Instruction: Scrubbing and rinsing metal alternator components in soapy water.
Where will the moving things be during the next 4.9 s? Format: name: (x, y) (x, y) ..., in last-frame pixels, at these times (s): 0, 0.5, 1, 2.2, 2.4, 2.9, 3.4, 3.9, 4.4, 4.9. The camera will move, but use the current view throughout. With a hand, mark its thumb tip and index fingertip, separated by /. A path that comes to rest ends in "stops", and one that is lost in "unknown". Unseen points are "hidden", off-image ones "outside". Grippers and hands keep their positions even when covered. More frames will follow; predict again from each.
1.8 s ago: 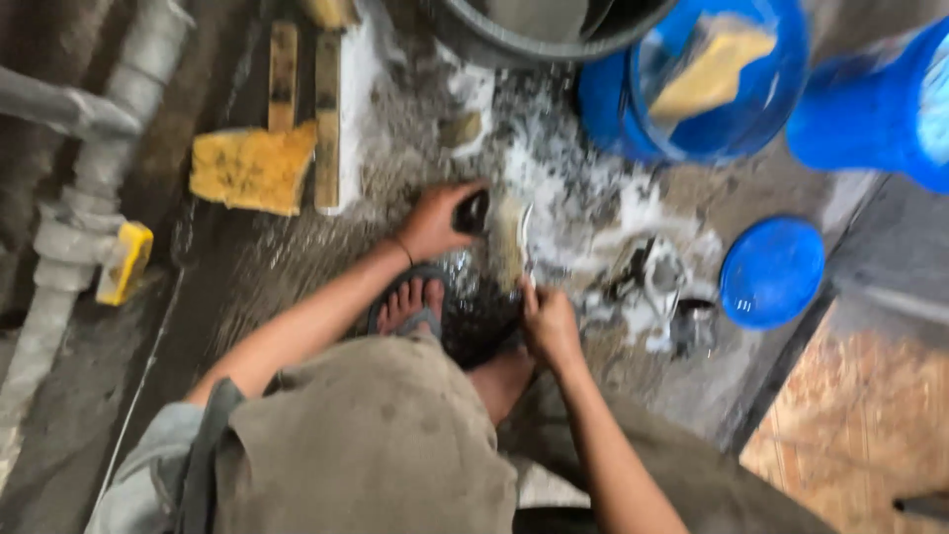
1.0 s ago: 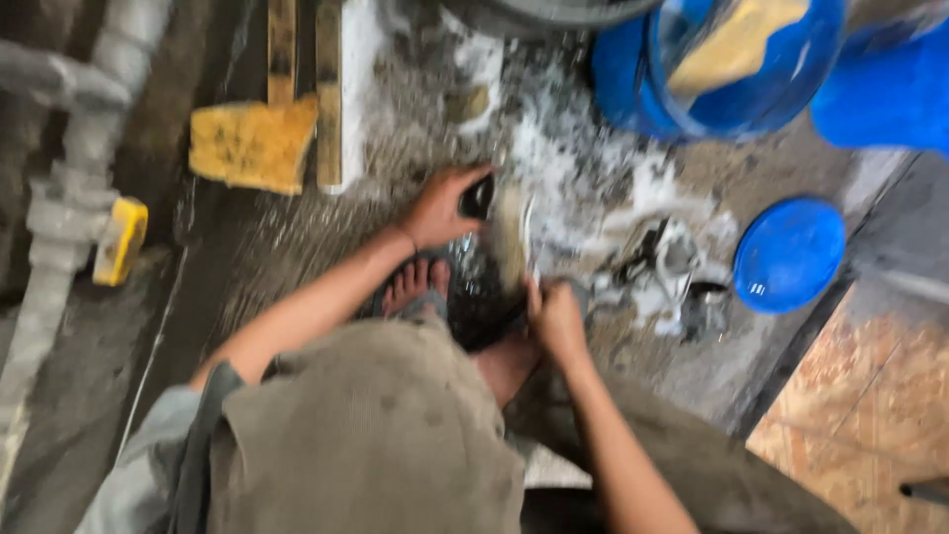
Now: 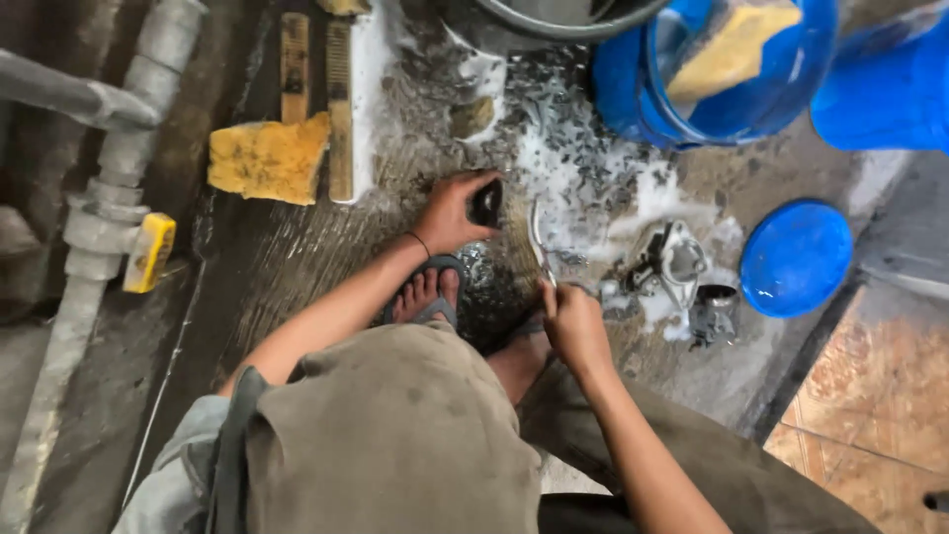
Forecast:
round metal end cap: (485, 203) (485, 200) (484, 199) (480, 191) (476, 173) (348, 41) outside (364, 13) outside (364, 20)
red-handled wire brush: (537, 255) (535, 220) (531, 242) (571, 174) (560, 160) (495, 212) stops
left hand: (501, 234)/(501, 173) (499, 235)/(502, 171) (499, 230)/(500, 169) (503, 229)/(497, 160) (506, 218)/(488, 125) (397, 110)/outside (383, 41)/outside (392, 38)/outside (368, 9)/outside outside/(381, 2)
right hand: (544, 281)/(548, 324) (546, 238)/(545, 280) (536, 270)/(539, 303) (577, 198)/(570, 225) (570, 204)/(584, 190) outside outside outside outside outside

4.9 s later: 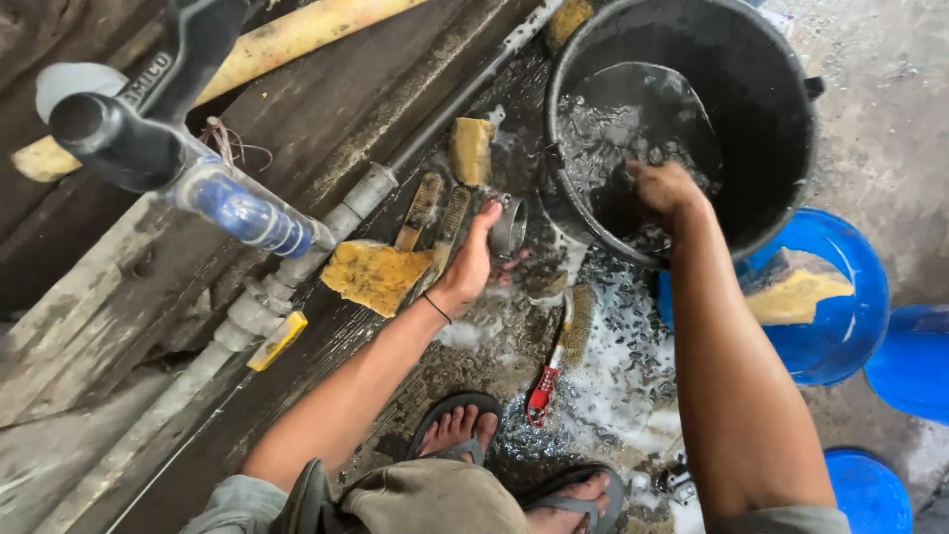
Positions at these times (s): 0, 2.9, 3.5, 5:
round metal end cap: (507, 227) outside outside outside
pale yellow sponge: (796, 292) (796, 292) (796, 292) (540, 296)
left hand: (493, 199)/(523, 222) (371, 274)/(414, 241) (626, 452)/(642, 425) (523, 385)/(506, 361)
right hand: (652, 164)/(638, 182) outside outside (565, 283)/(557, 284)

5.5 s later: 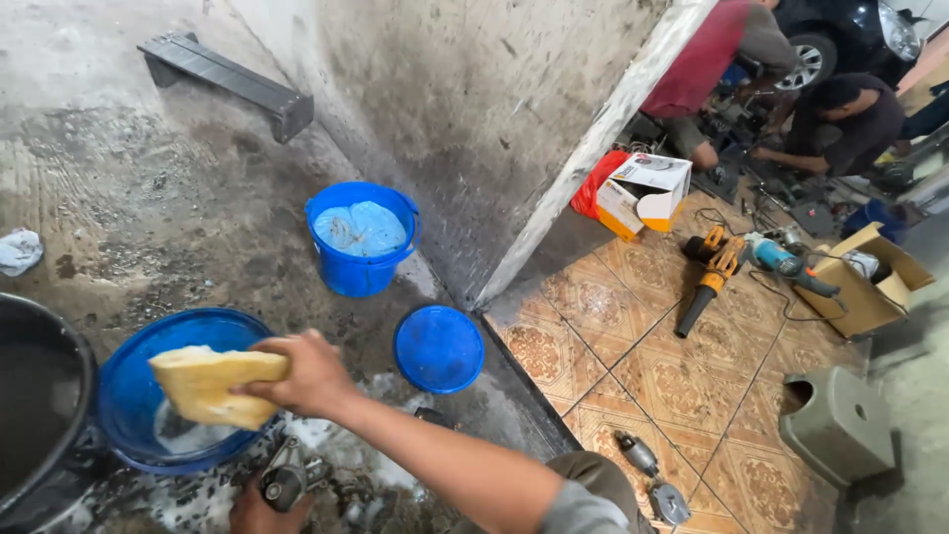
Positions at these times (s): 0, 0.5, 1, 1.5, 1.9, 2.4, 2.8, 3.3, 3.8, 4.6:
pale yellow sponge: (216, 386) (342, 402) (306, 426) (331, 409) (356, 404) (355, 373) (356, 393) (307, 394) (331, 420) (303, 442)
silver flanged metal housing: (288, 481) (291, 435) (293, 420) (297, 423) (296, 418) (316, 423) (310, 427) (273, 430) (282, 409) (238, 387)
left hand: (308, 501)/(264, 476) (311, 442)/(266, 444) (306, 429)/(293, 425) (277, 423)/(279, 425) (247, 429)/(273, 413) (277, 432)/(311, 413) (284, 437)/(312, 434) (227, 443)/(274, 416) (249, 429)/(258, 418) (225, 438)/(206, 433)
right hand: (238, 397)/(250, 361) (345, 417)/(357, 385) (319, 460)/(293, 439) (329, 425)/(318, 408) (358, 412)/(356, 395) (356, 370)/(348, 356) (347, 391)/(339, 389) (317, 398)/(311, 370) (312, 429)/(310, 426) (315, 463)/(308, 468)

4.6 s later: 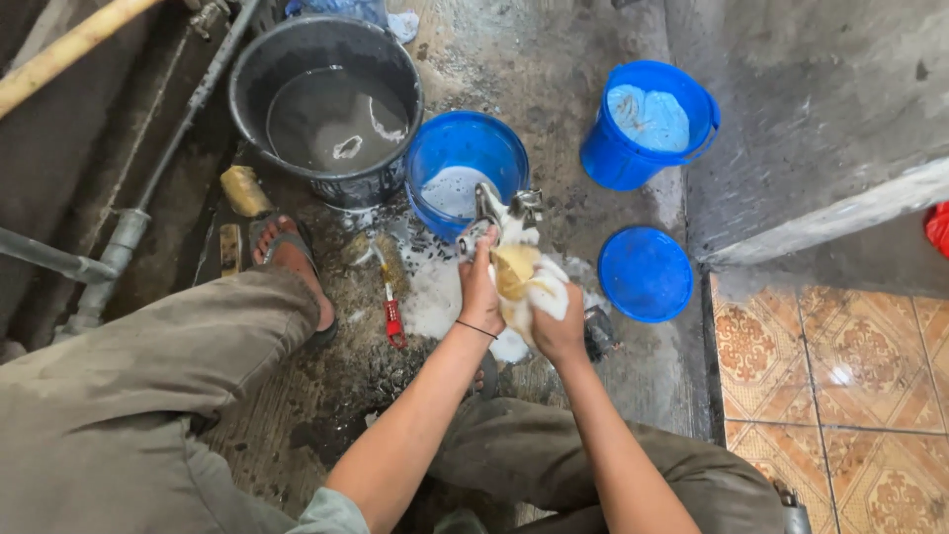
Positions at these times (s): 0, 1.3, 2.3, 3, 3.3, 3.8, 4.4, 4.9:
red-handled wire brush: (390, 288) (390, 288) (553, 240) (521, 300) (513, 264) (523, 277) (513, 269) (510, 258)
pale yellow sponge: (523, 282) (567, 244) stops
silver flanged metal housing: (498, 217) (455, 281) (480, 291) (481, 275) stops
left hand: (491, 234)/(477, 225) (475, 307)/(458, 276) (488, 319)/(473, 270) (493, 295)/(475, 252) stops
right hand: (537, 296)/(528, 295) (443, 278)/(471, 261) (596, 287)/(588, 271) (526, 327)/(528, 305) (519, 297)/(522, 275) (524, 310)/(528, 288) (519, 297)/(520, 277) (514, 292)/(516, 268)

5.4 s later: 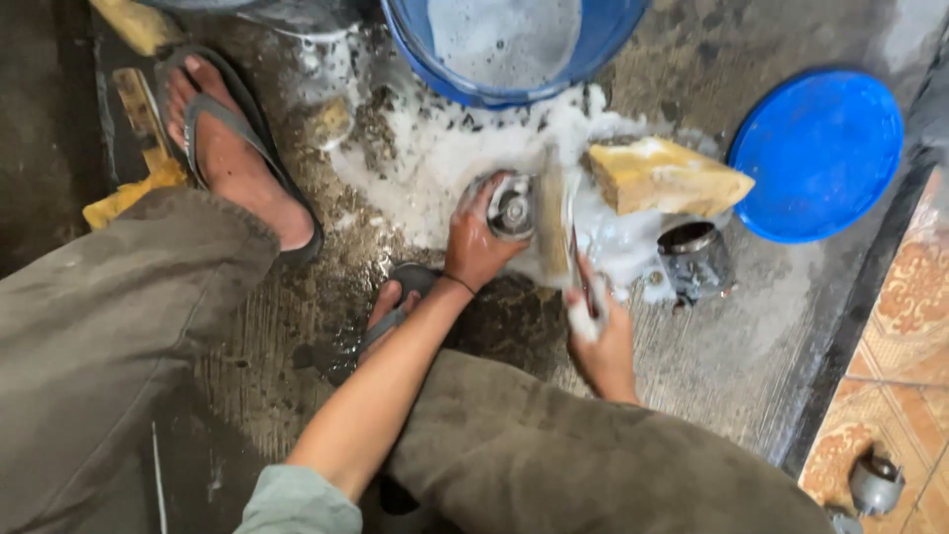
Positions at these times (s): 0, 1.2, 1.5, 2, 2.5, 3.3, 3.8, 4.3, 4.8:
red-handled wire brush: (565, 242) (571, 243) (574, 200) (569, 230) (571, 194) (625, 248) (605, 249) (592, 203) (617, 196)
silver flanged metal housing: (513, 206) (520, 193) (521, 196) (522, 194) (523, 205) (512, 208) (539, 223) (550, 206) (555, 201)
left hand: (536, 239)/(511, 170) (538, 219)/(518, 156) (537, 231)/(519, 163) (539, 232)/(523, 161) (540, 236)/(517, 169) (477, 200)/(510, 140) (561, 260)/(535, 172) (572, 250)/(544, 156) (546, 266)/(546, 169)
right hand: (564, 286)/(576, 250) (565, 279)/(577, 253) (573, 261)/(581, 224) (567, 281)/(580, 243) (573, 243)/(587, 205) (626, 306)/(642, 272) (611, 301)/(623, 265) (595, 249)/(609, 213) (618, 250)/(630, 217)

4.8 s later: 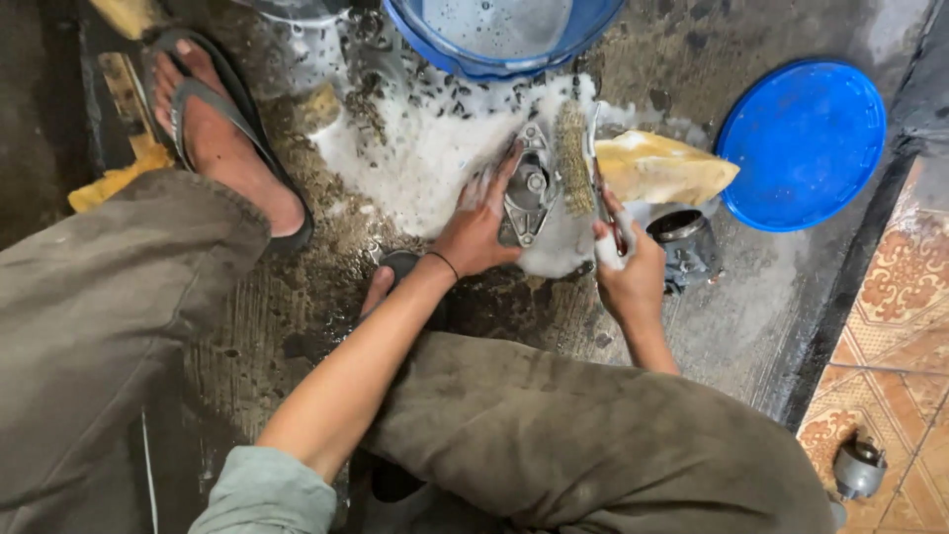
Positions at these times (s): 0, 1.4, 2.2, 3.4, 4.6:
red-handled wire brush: (587, 178) (569, 158) (557, 166) (661, 156) (604, 216)
pale yellow sponge: (661, 169) (661, 169) (661, 169) (684, 141) (710, 165)
silver flanged metal housing: (529, 184) (524, 181) (525, 174) (544, 208) (563, 212)
left hand: (521, 249)/(518, 151) (501, 171)/(502, 149) (499, 171)/(496, 153) (559, 253)/(525, 166) (549, 241)/(531, 156)
right hand: (589, 231)/(600, 199) (568, 214)/(580, 177) (556, 224)/(566, 199) (656, 195)/(672, 169) (569, 221)/(568, 224)

